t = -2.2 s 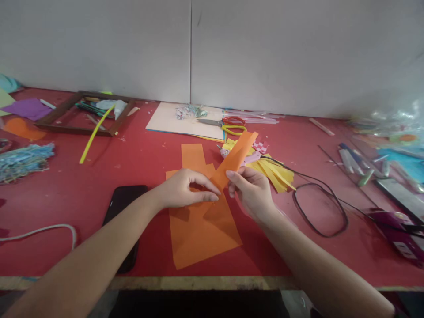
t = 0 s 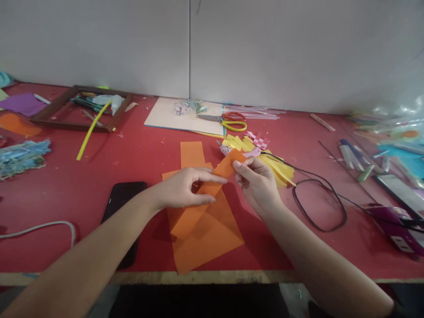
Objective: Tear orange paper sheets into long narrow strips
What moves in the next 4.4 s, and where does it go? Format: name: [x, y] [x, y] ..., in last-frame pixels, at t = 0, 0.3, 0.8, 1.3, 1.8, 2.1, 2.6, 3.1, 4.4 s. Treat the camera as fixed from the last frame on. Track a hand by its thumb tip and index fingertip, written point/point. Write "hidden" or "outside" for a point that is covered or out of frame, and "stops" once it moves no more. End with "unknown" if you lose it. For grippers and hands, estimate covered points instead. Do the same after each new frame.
folded orange paper strip: [208, 192] [207, 194] [237, 222] [235, 227] [227, 211] [209, 181] [204, 175] [181, 149] [231, 225]
left hand: [218, 200]/[225, 182] [218, 201]/[227, 183] [218, 177]/[215, 167] [215, 186]/[207, 187] [211, 169]/[204, 174] [185, 138]/[179, 145] [212, 171]/[198, 177] [183, 137]/[180, 149] [217, 178]/[210, 181]
right hand: [234, 162]/[245, 169] [239, 158]/[242, 167] [226, 165]/[228, 169] [214, 179]/[216, 181] [220, 180]/[222, 183] [218, 184]/[221, 186] [219, 181]/[221, 183] [224, 183]/[227, 183] [217, 179]/[219, 184]

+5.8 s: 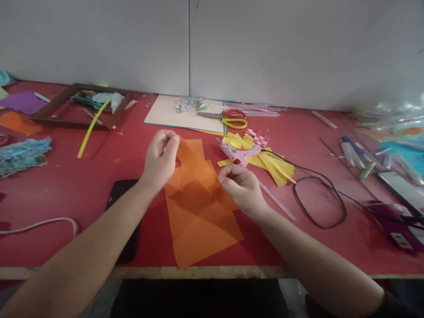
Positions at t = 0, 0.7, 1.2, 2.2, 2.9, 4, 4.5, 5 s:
folded orange paper strip: [207, 177] [187, 195] [187, 176] [225, 211] [232, 232] [225, 236] [225, 220] [227, 227]
pink hot glue gun: [239, 155] [238, 156] [258, 148] [299, 153] stops
left hand: [176, 137]/[174, 143] [173, 129]/[168, 139] [175, 132]/[171, 140] [211, 163]/[208, 164] [214, 169]/[211, 157] [219, 185]/[211, 187] [214, 167]/[206, 171] [217, 179]/[209, 182]
right hand: [219, 180]/[222, 181] [252, 157]/[238, 152] [266, 151]/[256, 141] [218, 167]/[212, 174] unknown

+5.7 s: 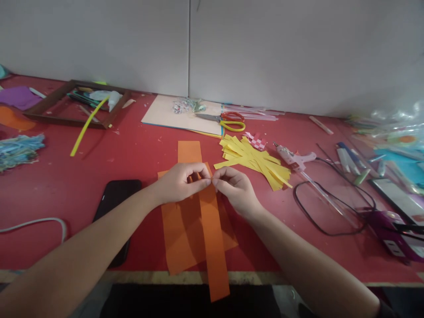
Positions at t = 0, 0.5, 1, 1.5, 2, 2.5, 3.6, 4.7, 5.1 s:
folded orange paper strip: [213, 237] [218, 240] [217, 226] [213, 197] [211, 195] [183, 159] [186, 161] [188, 166] [205, 206]
pink checkered woven paper: [255, 140] [255, 140] [255, 140] [255, 140] [255, 140] [255, 140] [260, 133] [212, 142] [212, 142]
left hand: [212, 183]/[205, 185] [210, 187]/[202, 190] [209, 172]/[202, 179] [200, 157]/[194, 160] [210, 168]/[195, 175] [170, 133]/[166, 140] [180, 135]/[177, 142] [187, 140]/[179, 151] [207, 175]/[199, 178]
right hand: [212, 181]/[216, 183] [210, 185]/[214, 187] [213, 181]/[216, 183] [214, 182]/[216, 184] [214, 181]/[216, 183] [217, 182]/[218, 182] [270, 132]/[265, 128] [226, 147]/[226, 134] [210, 170]/[210, 170]

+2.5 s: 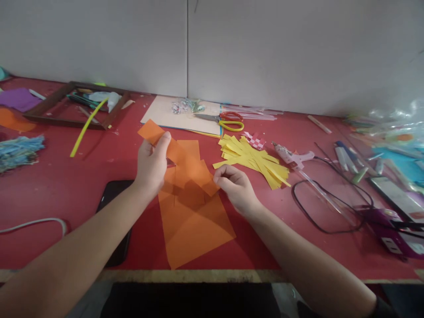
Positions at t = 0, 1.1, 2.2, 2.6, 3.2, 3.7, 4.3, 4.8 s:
folded orange paper strip: [182, 159] [185, 160] [187, 166] [203, 205] [217, 222] [221, 232] [224, 233] [212, 188]
pink checkered woven paper: [254, 140] [258, 133] [211, 141] stops
left hand: [169, 132]/[165, 140] [178, 135]/[175, 142] [186, 140]/[178, 151] [206, 175]/[198, 177] [213, 200]/[210, 192] [209, 180]/[204, 182] [210, 183]/[205, 184] [189, 150]/[184, 156]
right hand: [215, 181]/[217, 181] [268, 132]/[263, 127] [225, 147]/[225, 134] [209, 169]/[208, 169] [209, 174]/[211, 177] [208, 175]/[212, 178] [210, 182]/[214, 183] [212, 181]/[216, 180]

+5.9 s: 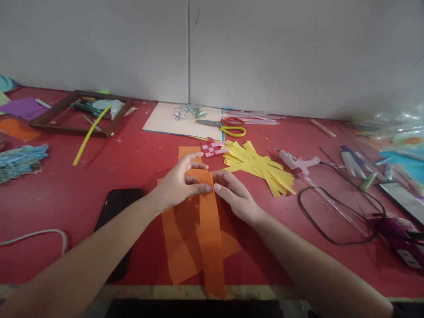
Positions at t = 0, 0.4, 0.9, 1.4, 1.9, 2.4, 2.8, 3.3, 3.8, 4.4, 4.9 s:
folded orange paper strip: [210, 230] [209, 235] [221, 222] [222, 237] [224, 240] [226, 243] [224, 242] stops
left hand: [214, 186]/[203, 156] [213, 186]/[208, 177] [212, 179]/[205, 180] [216, 193]/[209, 187] [216, 192]/[207, 190] [211, 187]/[207, 193] [211, 187]/[208, 192] [212, 187]/[208, 192] [213, 186]/[208, 191] stops
right hand: [215, 184]/[209, 179] [215, 181]/[216, 175] [212, 184]/[211, 169] [213, 182]/[215, 184] [212, 184]/[214, 186] [211, 187]/[215, 190] [213, 188]/[215, 190] stops

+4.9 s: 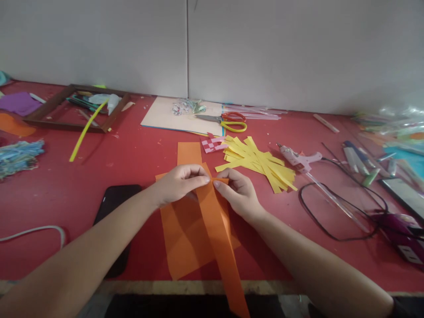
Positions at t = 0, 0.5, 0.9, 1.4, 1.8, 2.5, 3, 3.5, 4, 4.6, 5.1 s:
folded orange paper strip: [221, 239] [226, 239] [213, 231] [217, 227] [215, 220] [211, 217] [208, 209] [211, 203] [214, 199] [214, 194] [217, 189]
left hand: [212, 179]/[207, 185] [211, 176]/[206, 182] [214, 173]/[204, 181] [210, 169]/[201, 177] [211, 168]/[198, 180] [208, 166]/[194, 178] [215, 176]/[196, 186] [213, 174]/[204, 180] [211, 170]/[199, 182] [212, 171]/[210, 177] [211, 168]/[204, 181]
right hand: [214, 181]/[218, 186] [215, 179]/[219, 185] [221, 171]/[222, 180] [221, 170]/[231, 183] [223, 168]/[231, 181] [221, 169]/[232, 182] [225, 167]/[230, 178] [220, 171]/[220, 176] [224, 167]/[228, 177] [220, 172]/[220, 179] [223, 168]/[225, 176]

